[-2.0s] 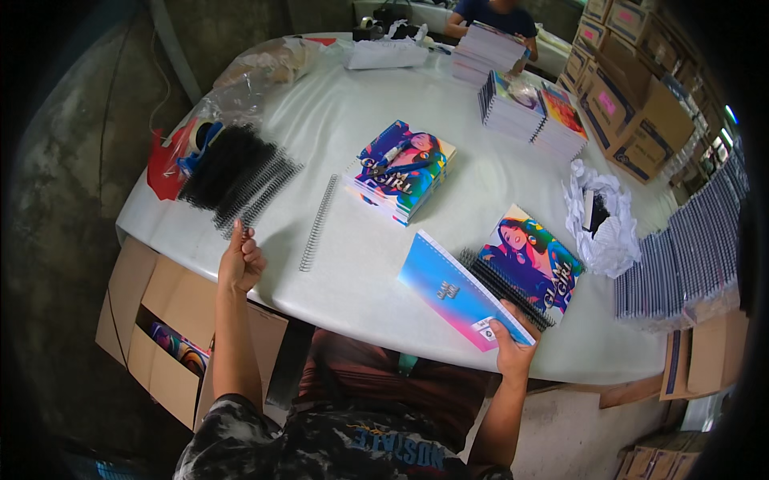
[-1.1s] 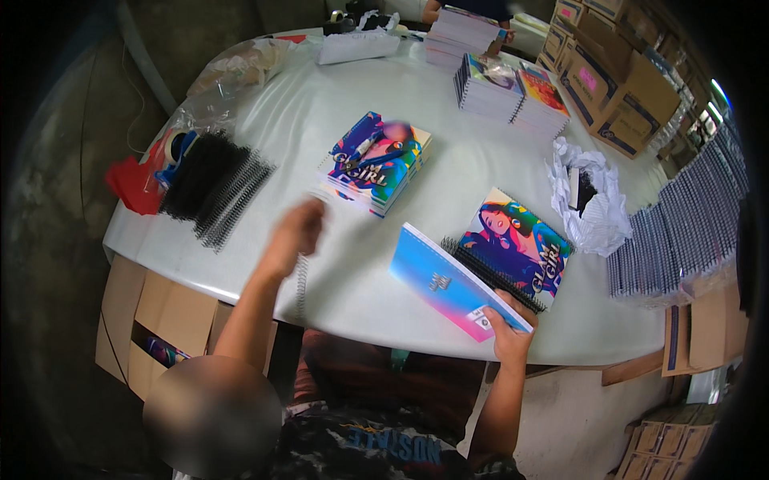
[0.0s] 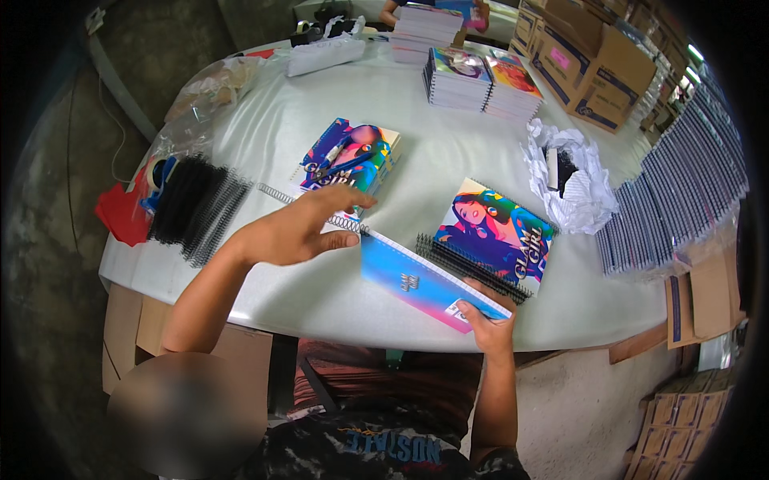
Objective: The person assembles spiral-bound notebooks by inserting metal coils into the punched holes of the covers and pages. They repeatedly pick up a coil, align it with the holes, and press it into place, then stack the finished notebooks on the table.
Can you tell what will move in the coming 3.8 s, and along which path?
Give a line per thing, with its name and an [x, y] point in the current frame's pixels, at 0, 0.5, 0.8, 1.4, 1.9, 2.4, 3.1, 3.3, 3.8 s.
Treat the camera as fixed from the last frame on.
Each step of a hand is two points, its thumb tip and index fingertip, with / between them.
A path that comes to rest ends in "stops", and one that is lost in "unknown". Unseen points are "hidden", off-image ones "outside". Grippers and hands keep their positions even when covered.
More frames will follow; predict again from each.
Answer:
Glam Girl notebook: [428, 284] [410, 303] [392, 308] [364, 328] [357, 332] [371, 319] [363, 322] [365, 307] [341, 302]
black spiral coil: [312, 210] [319, 222] [287, 227] [274, 259] [278, 279] [321, 275] [322, 295] [334, 287] [327, 285]
left hand: [365, 236]/[368, 213] [350, 255]/[356, 235] [354, 310]/[343, 251] [341, 330]/[288, 265] [327, 360]/[288, 295] [369, 379]/[365, 326] [382, 399]/[386, 334] [390, 399]/[390, 337] [408, 375]/[399, 305]
right hand: [460, 304]/[462, 286] [441, 323]/[438, 304] [421, 334]/[421, 311] [397, 346]/[394, 327] [392, 352]/[390, 335] [396, 346]/[396, 327] [387, 346]/[389, 322] [383, 337]/[385, 312] [373, 339]/[375, 305]

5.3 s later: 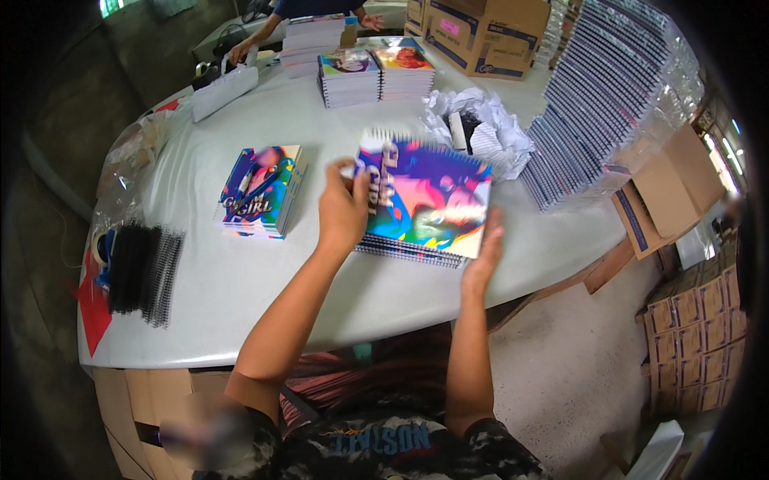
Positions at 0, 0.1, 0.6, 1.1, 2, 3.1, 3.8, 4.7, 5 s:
Glam Girl notebook: [423, 196] [415, 209] [411, 201] stops
black spiral coil: [427, 142] [428, 172] [421, 167] stops
Glam Girl notebook: [261, 185] [261, 185] [261, 185] [257, 187] [305, 307] [318, 280] [339, 263] [336, 273] [332, 282]
black spiral coil: hidden hidden hidden hidden hidden [161, 277] [175, 285] [210, 254] [211, 263]
left hand: [360, 177]/[348, 166] [355, 199]/[350, 192] [349, 197]/[350, 206] [265, 230]/[265, 208] [266, 304]/[244, 282] [166, 305]/[158, 307] [138, 248]/[151, 234] [253, 264]/[251, 242] [258, 259]/[253, 246]
right hand: [503, 230]/[496, 211] [474, 229]/[471, 212] [449, 229]/[462, 233] [470, 241]/[474, 238] [341, 297]/[333, 280] [354, 285]/[344, 267] [377, 269]/[371, 249] [374, 281]/[364, 264] [368, 288]/[354, 271]

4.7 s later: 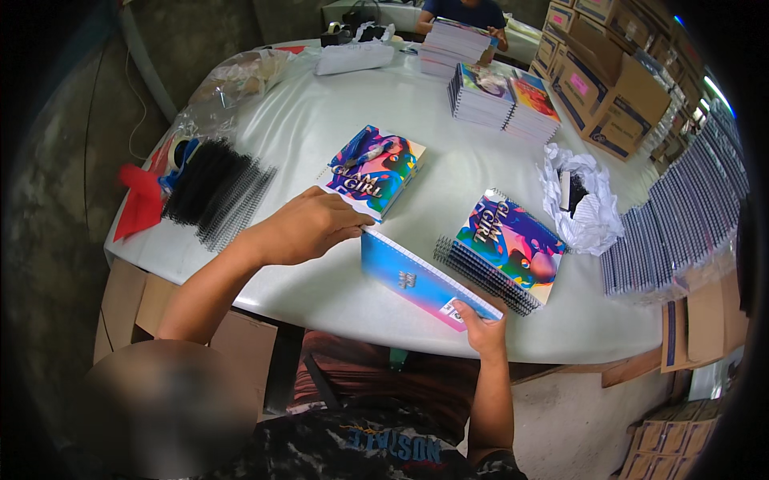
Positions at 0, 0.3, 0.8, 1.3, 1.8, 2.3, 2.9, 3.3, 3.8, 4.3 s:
Glam Girl notebook: [424, 282] [420, 289] [415, 293] [411, 298] [382, 312] [387, 317] [389, 323] [382, 329] [384, 313] [388, 306]
black spiral coil: [315, 212] [314, 222] [313, 229] [314, 238] [294, 237] [302, 246] [325, 267] [331, 273] [339, 276] [351, 266]
left hand: [356, 241]/[363, 220] [363, 239]/[364, 225] [348, 248]/[353, 231] [345, 257]/[362, 229] [350, 307]/[324, 229] [353, 349]/[336, 280] [348, 360]/[329, 294] [373, 353]/[344, 281] [382, 379]/[372, 324] [388, 379]/[386, 317]
right hand: [457, 305]/[455, 286] [450, 309]/[446, 289] [442, 315]/[440, 296] [438, 320]/[434, 301] [410, 340]/[412, 321] [406, 342]/[407, 324] [409, 346]/[410, 329] [405, 347]/[407, 329] [403, 339]/[405, 319] [401, 332]/[404, 311]

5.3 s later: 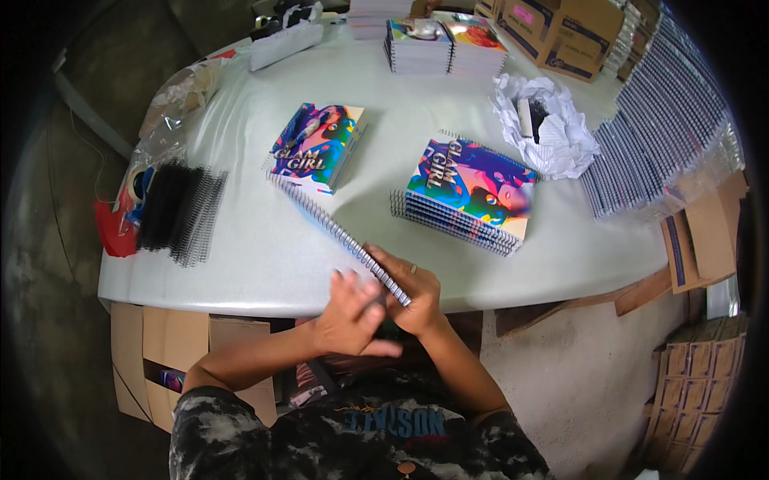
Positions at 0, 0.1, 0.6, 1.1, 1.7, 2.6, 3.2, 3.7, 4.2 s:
Glam Girl notebook: [341, 240] [357, 227] [373, 299] [444, 173] [476, 185] stops
black spiral coil: [340, 235] [355, 218] [410, 267] [488, 243] [462, 217] [456, 213] stops
Glam Girl notebook: [316, 144] [316, 144] [316, 144] [316, 144] [316, 144] [315, 103] [364, 267] [407, 261] [426, 262]
blue-handled pliers: [300, 131] [300, 131] [300, 131] [300, 131] [300, 131] [300, 131] [300, 131] [300, 131] [313, 102]
left hand: [396, 351]/[380, 292] [400, 335]/[376, 264] [361, 264]/[362, 256] [377, 191]/[352, 152] [417, 178]/[411, 180] [262, 143]/[277, 134] [304, 271]/[301, 257] [343, 195]/[358, 178] [326, 124]/[318, 123]
right hand: [369, 299]/[372, 253] [358, 318]/[378, 244] [389, 268]/[398, 263] [513, 216]/[549, 191] [515, 225]/[529, 215] [445, 231]/[466, 205] [423, 275]/[425, 257] [441, 278]/[436, 265] [460, 280]/[456, 264]

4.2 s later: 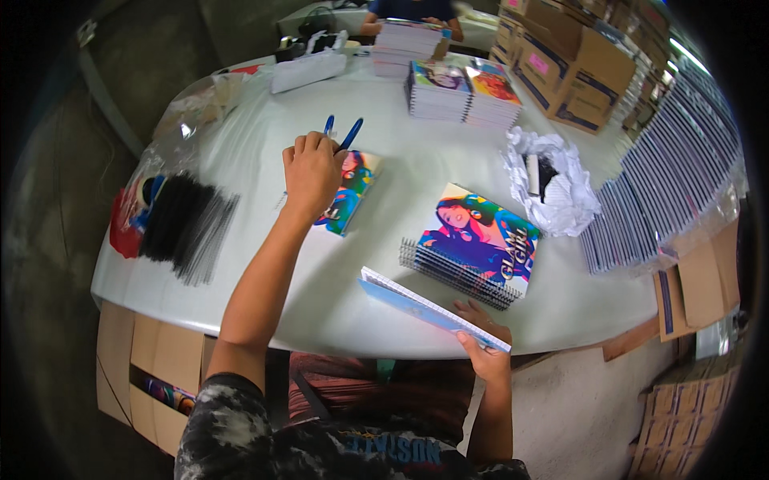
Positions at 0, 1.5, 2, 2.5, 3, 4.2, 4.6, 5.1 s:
Glam Girl notebook: [430, 312] [410, 281] [409, 283] [406, 295] [399, 305] [353, 331] [362, 334] [338, 338]
black spiral coil: hidden [237, 265] [309, 221] [307, 225] [301, 241] [253, 259] [273, 267] [252, 280]
blue-handled pliers: [336, 140] [322, 176] stops
left hand: [345, 164]/[338, 161] [212, 215]/[234, 201] [332, 241]/[322, 241] [331, 251]/[332, 241] [332, 270]/[335, 249] [328, 326]/[294, 265] [331, 359]/[311, 298] [328, 348]/[272, 267]
right hand: [460, 330]/[458, 316] [444, 302]/[446, 280] [440, 306]/[441, 288] [443, 318]/[440, 298] [431, 323]/[426, 305] [388, 350]/[387, 330] [386, 354]/[384, 336] [372, 357]/[369, 339]

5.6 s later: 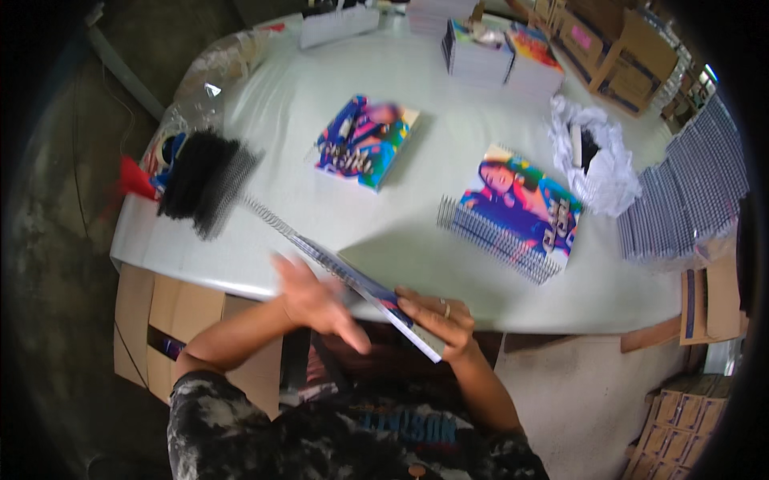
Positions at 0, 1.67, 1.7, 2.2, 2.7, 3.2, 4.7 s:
Glam Girl notebook: [373, 295] [346, 291] [346, 286] [349, 263] [423, 260] [391, 320] [530, 199]
black spiral coil: [304, 246] [327, 275] [312, 262] [338, 256] [422, 244] [430, 292] [550, 169]
left hand: [359, 345]/[317, 271] [386, 351]/[378, 298] [386, 358]/[381, 294] [378, 365]/[374, 322] [351, 319]/[362, 278] [383, 283]/[387, 272] [473, 174]/[471, 170]
right hand: [402, 322]/[402, 301] [368, 317]/[365, 292] [370, 315]/[368, 289] [375, 313]/[372, 281] [359, 326]/[351, 280] [405, 289]/[413, 282] [557, 246]/[569, 235]

